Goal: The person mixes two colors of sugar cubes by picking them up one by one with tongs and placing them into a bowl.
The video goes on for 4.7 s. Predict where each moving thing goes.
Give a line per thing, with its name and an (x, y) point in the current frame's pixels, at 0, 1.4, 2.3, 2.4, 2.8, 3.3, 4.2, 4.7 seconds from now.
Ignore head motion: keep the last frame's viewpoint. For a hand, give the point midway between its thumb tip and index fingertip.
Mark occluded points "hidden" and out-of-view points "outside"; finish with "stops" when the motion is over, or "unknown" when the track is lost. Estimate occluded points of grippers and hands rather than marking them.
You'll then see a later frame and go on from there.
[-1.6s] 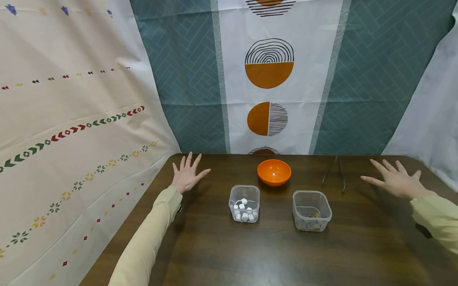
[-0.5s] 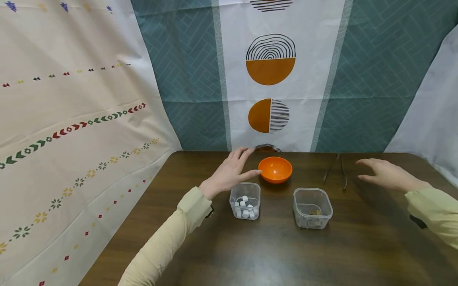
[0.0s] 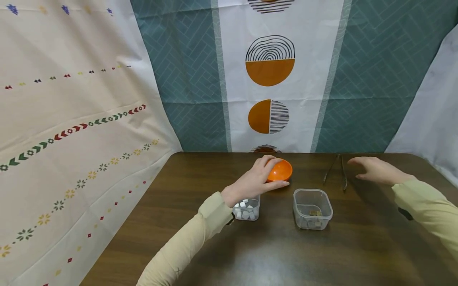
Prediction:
metal tongs: (338, 171) (336, 172) (337, 175) (336, 174) (338, 167) (339, 160) (331, 162) (326, 168)
left hand: (283, 174) (304, 205) stops
right hand: (351, 170) (333, 166) (339, 173) (339, 173) (342, 170) (346, 165) (345, 171) (341, 175)

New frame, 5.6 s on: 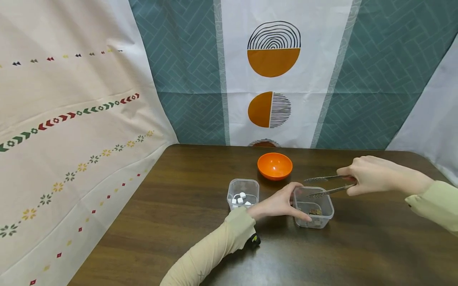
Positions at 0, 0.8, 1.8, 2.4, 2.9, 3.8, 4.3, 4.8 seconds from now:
metal tongs: (331, 184) (326, 194) (321, 200) (320, 198) (320, 197) (319, 199) (317, 200) (319, 197)
right hand: (351, 184) (346, 192) (337, 195) (336, 198) (331, 201) (331, 202) (328, 203) (330, 200)

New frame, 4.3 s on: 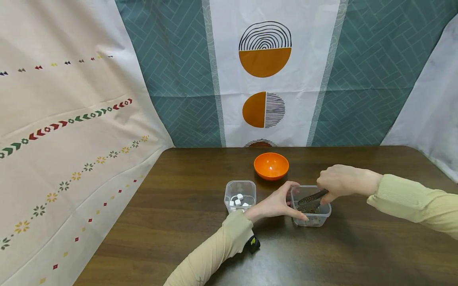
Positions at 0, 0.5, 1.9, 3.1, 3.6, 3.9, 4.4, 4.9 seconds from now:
metal tongs: (313, 199) (315, 195) (320, 169) (288, 163) (286, 164) (290, 157) (307, 153) (319, 154)
brown sugar cube: hidden (302, 208) (299, 178) (273, 167) (273, 173) stops
right hand: (324, 201) (326, 198) (333, 175) (298, 167) (292, 169) (297, 162) (319, 160) (338, 162)

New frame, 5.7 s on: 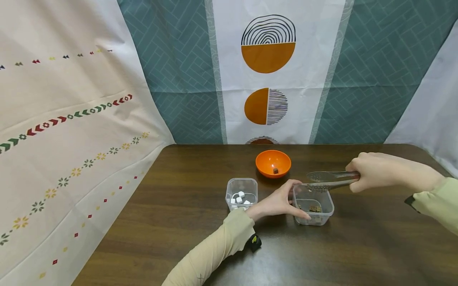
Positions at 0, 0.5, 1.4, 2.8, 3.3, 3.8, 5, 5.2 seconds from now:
metal tongs: (333, 180) (325, 192) (317, 199) (319, 192) (322, 190) (326, 181) (291, 158) (290, 160)
brown sugar cube: hidden hidden hidden (306, 199) (306, 194) (306, 184) (277, 160) (276, 162)
right hand: (358, 180) (349, 190) (334, 195) (340, 194) (344, 191) (347, 182) (305, 163) (299, 164)

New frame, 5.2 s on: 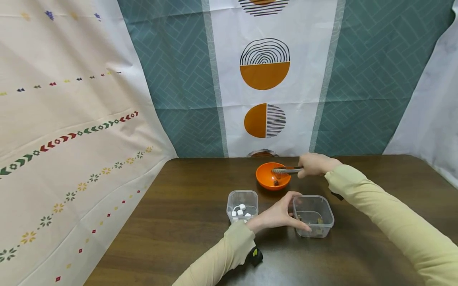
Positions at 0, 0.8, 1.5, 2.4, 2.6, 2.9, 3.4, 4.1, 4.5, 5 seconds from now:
metal tongs: (289, 170) (298, 169) (318, 178) (325, 196) (324, 201) (322, 203) (320, 204) (318, 208) (315, 208) (313, 207)
right hand: (298, 174) (312, 175) (339, 182) (346, 200) (346, 203) (344, 205) (343, 204) (339, 205) (332, 205) (329, 203)

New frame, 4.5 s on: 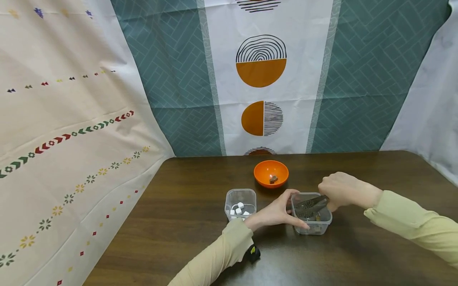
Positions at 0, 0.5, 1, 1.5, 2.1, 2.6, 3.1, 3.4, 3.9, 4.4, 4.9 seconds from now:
metal tongs: (313, 206) (311, 205) (310, 205) (314, 200) (322, 197) (320, 179) (295, 167) (288, 169) (286, 172) (292, 163) (299, 165)
brown sugar cube: hidden hidden hidden (299, 207) (303, 204) (299, 184) (277, 171) (272, 173) (271, 178) stops
right hand: (330, 202) (327, 200) (324, 200) (332, 198) (344, 196) (339, 179) (311, 169) (304, 170) (297, 174) (305, 172) (309, 166)

